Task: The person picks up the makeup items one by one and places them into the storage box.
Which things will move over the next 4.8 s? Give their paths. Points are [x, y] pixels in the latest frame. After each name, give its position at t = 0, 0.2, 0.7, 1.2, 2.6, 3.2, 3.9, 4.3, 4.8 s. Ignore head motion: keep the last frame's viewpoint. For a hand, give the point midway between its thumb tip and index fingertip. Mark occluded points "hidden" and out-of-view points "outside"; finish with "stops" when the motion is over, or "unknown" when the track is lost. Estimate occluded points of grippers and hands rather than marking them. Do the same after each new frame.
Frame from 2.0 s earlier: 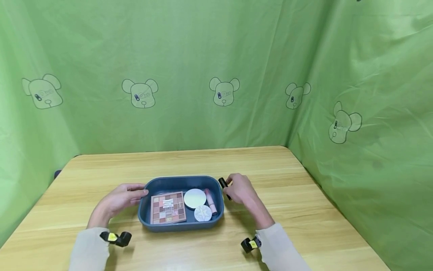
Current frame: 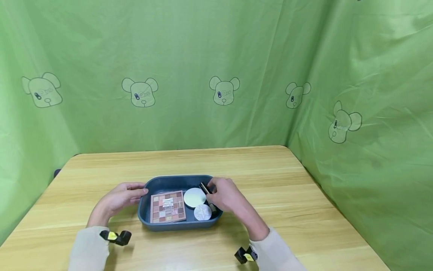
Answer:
black lipstick tube with gold band: [207, 194] [206, 196] [200, 203] [196, 207] [188, 211] stops
right hand: [218, 191] [216, 192] [210, 200] [206, 205] [200, 209] [201, 205] [215, 187] [223, 182] [228, 184]

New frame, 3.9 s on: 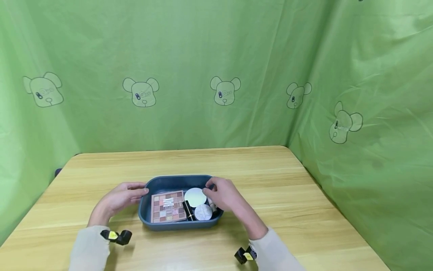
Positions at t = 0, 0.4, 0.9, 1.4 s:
right hand: [215, 187] [223, 182] [229, 184] unknown

